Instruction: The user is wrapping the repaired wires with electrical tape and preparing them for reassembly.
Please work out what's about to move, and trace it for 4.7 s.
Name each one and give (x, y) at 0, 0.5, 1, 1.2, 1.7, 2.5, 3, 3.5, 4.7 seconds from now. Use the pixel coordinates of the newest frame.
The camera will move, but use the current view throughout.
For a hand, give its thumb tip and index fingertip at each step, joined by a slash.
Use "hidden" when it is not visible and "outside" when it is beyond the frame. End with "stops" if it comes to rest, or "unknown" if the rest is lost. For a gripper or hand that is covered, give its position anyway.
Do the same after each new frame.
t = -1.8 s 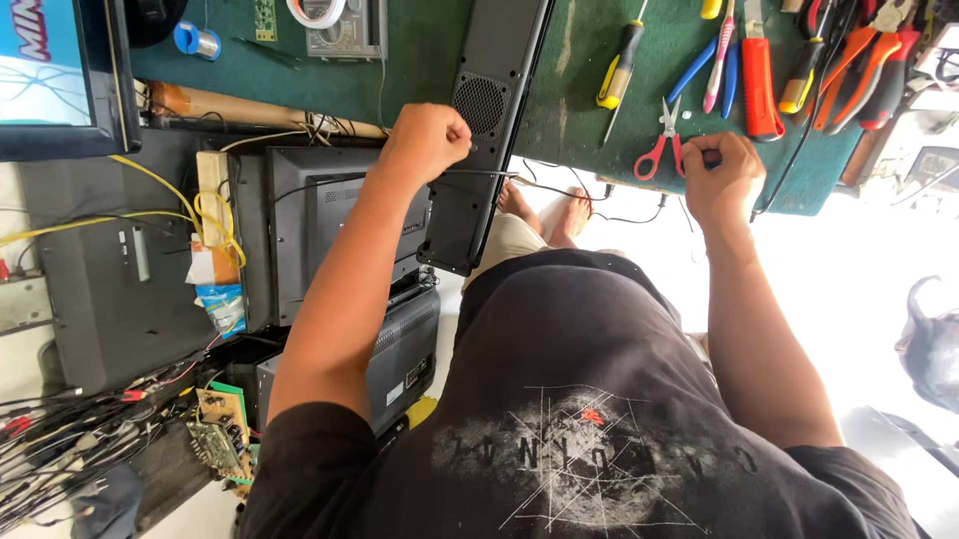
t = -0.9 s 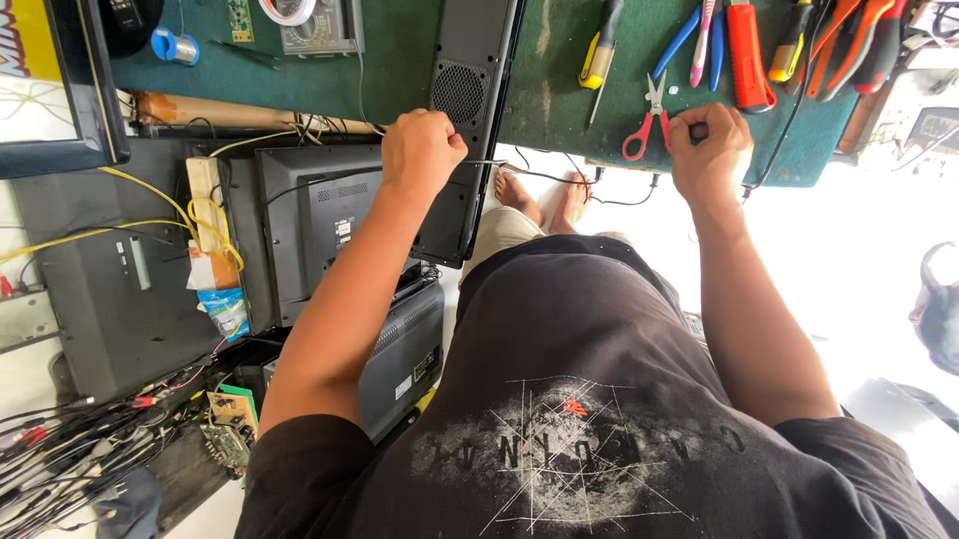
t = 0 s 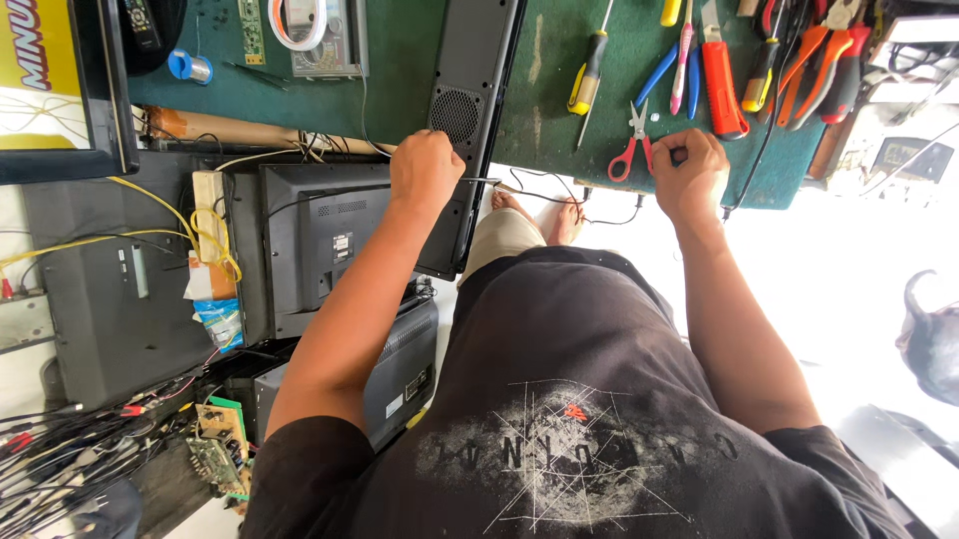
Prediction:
left hand: (448, 158)/(440, 158) (482, 1)/(464, 24) (485, 9)/(465, 20) (472, 17)/(467, 20) (463, 11)/(467, 25) outside/(478, 9) (474, 48)/(467, 61) (459, 44)/(460, 52) (455, 55)/(460, 53)

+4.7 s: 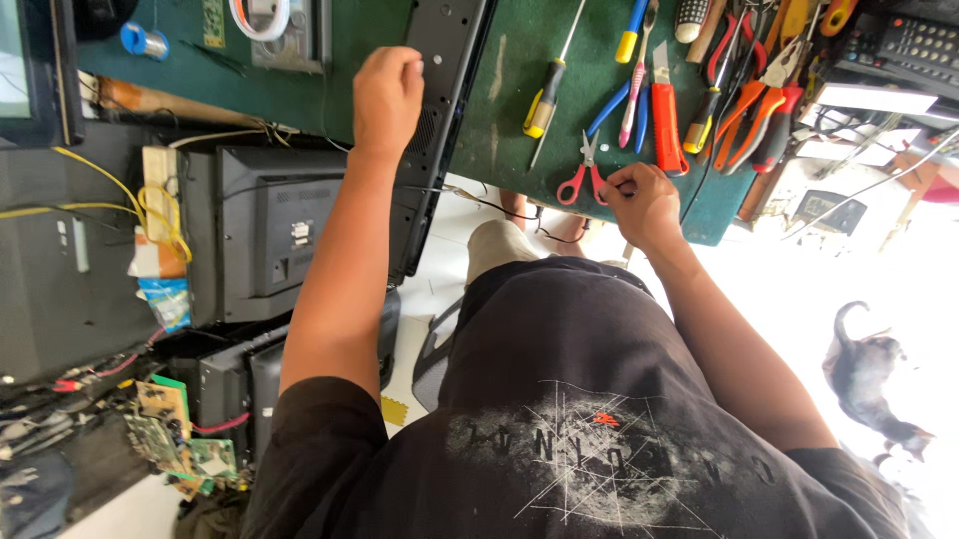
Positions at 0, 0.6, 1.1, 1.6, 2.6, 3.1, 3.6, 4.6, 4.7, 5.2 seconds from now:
small red-handled scissors: (586, 168) (586, 168) (589, 175) (588, 181) (407, 284) (421, 271) (425, 257) (428, 336) stops
white tape roll: (259, 12) (259, 12) (263, 8) (263, 182) (379, 273) (386, 304) (385, 312) (361, 337) stops
left hand: (411, 64)/(417, 62) (289, 70)/(296, 69) (289, 31)/(277, 18) (292, 216)/(258, 192) (405, 307)/(398, 280) (404, 322)/(388, 290) (406, 326)/(401, 296) (384, 353)/(390, 294) (383, 357)/(392, 299) (385, 364)/(395, 302)
right hand: (606, 190)/(611, 188) (598, 193)/(607, 186) (580, 199)/(605, 190) (580, 204)/(598, 184) (396, 299)/(428, 254) (406, 294)/(441, 238) (418, 285)/(449, 228) (449, 376)/(440, 333) stops

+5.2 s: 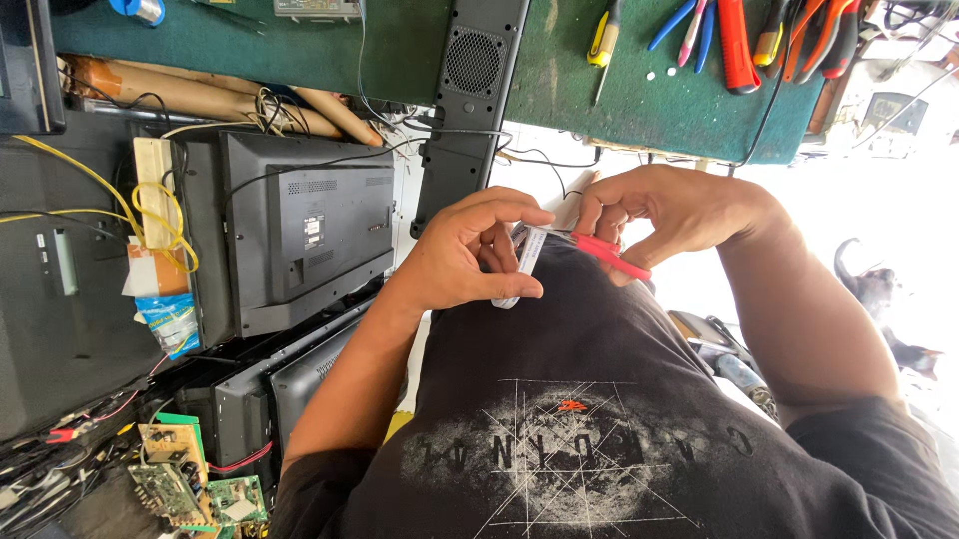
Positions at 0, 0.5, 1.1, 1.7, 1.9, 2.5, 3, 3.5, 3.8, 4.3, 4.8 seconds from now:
small red-handled scissors: (590, 246) (591, 245) (589, 243) (605, 243) (643, 165) (682, 84) (711, 77) stops
white tape roll: (520, 264) (524, 263) (524, 263) (527, 243) (517, 213) (463, 51) (490, 53) stops
small white tape piece: hidden hidden hidden hidden hidden hidden (633, 98) (646, 119) (683, 89) (695, 94) (651, 131)
left hand: (538, 295)/(540, 220) (542, 291)/(544, 217) (540, 292)/(543, 217) (540, 279)/(542, 194) (537, 247)/(519, 144) (505, 73)/outside (651, 164)/(589, 57) (666, 160)/(645, 61) (586, 70)/(578, 14) outside/(494, 0) (610, 148)/(609, 122)
right hand: (615, 289)/(581, 251) (611, 287)/(583, 252) (613, 288)/(579, 249) (628, 288)/(586, 241) (654, 201)/(635, 153) (690, 115)/(672, 120) (650, 112)/(645, 104) (656, 113)/(657, 110) (696, 91)/(691, 96) (708, 102)/(708, 108) (690, 121)/(687, 116)

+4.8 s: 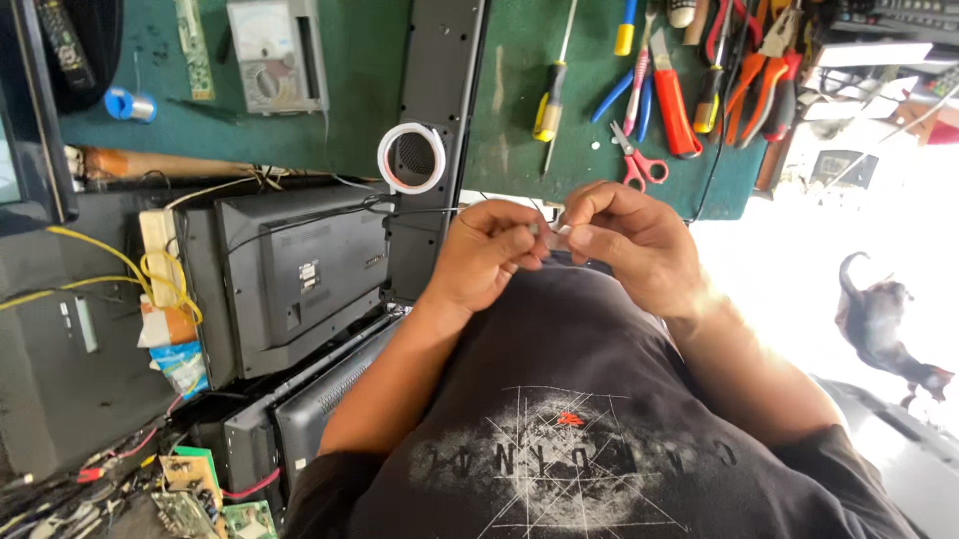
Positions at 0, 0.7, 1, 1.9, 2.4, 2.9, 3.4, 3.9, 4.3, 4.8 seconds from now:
small white tape piece: (557, 231) (532, 265) (537, 282) (538, 292) (537, 295) (536, 297) (527, 288) (538, 276) (526, 243) (493, 240)
left hand: (532, 236)/(531, 212) (535, 279)/(520, 258) (541, 294)/(522, 282) (540, 298)/(525, 297) (538, 302)/(524, 302) (543, 305)/(530, 308) (534, 297)/(514, 296) (547, 288)/(528, 266) (514, 246)/(498, 218) (491, 238)/(493, 229)
right hand: (576, 236)/(575, 230) (551, 276)/(548, 274) (553, 289)/(551, 286) (551, 300)/(550, 292) (549, 300)/(550, 294) (546, 295)/(549, 290) (540, 296)/(539, 287) (546, 276)/(552, 268) (616, 186)/(620, 176) (633, 186)/(648, 166)

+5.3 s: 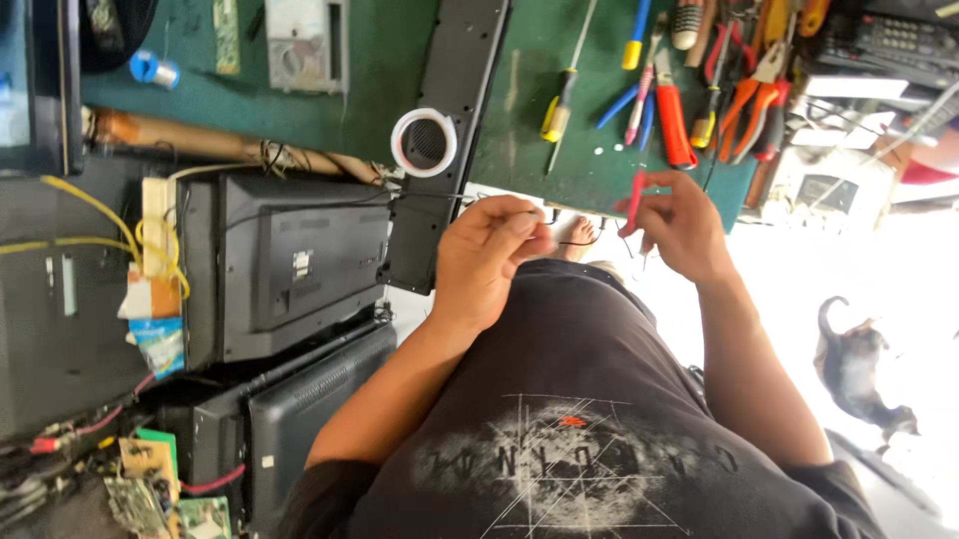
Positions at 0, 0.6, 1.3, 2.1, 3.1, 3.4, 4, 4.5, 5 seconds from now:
small red-handled scissors: (635, 198) (550, 281) (550, 293) (612, 330) (611, 332) (628, 341) (636, 363) (645, 360) (721, 384)
small white tape piece: (545, 216) (543, 218) (541, 234) (552, 243) (553, 258) (555, 268) (558, 283) (566, 268) (565, 264)
left hand: (527, 219)/(525, 205) (537, 224)/(536, 210) (540, 241)/(529, 225) (548, 257)/(548, 246) (551, 268)/(534, 250) (543, 275)/(525, 250) (541, 290)/(520, 263) (555, 274)/(529, 252) (558, 274)/(518, 260)
right hand: (642, 221)/(642, 185) (585, 285)/(598, 236) (576, 283)/(585, 240) (597, 290)/(602, 253) (607, 300)/(611, 265) (611, 310)/(612, 274) (616, 325)/(617, 290) (610, 316)/(620, 274) (599, 304)/(615, 270)

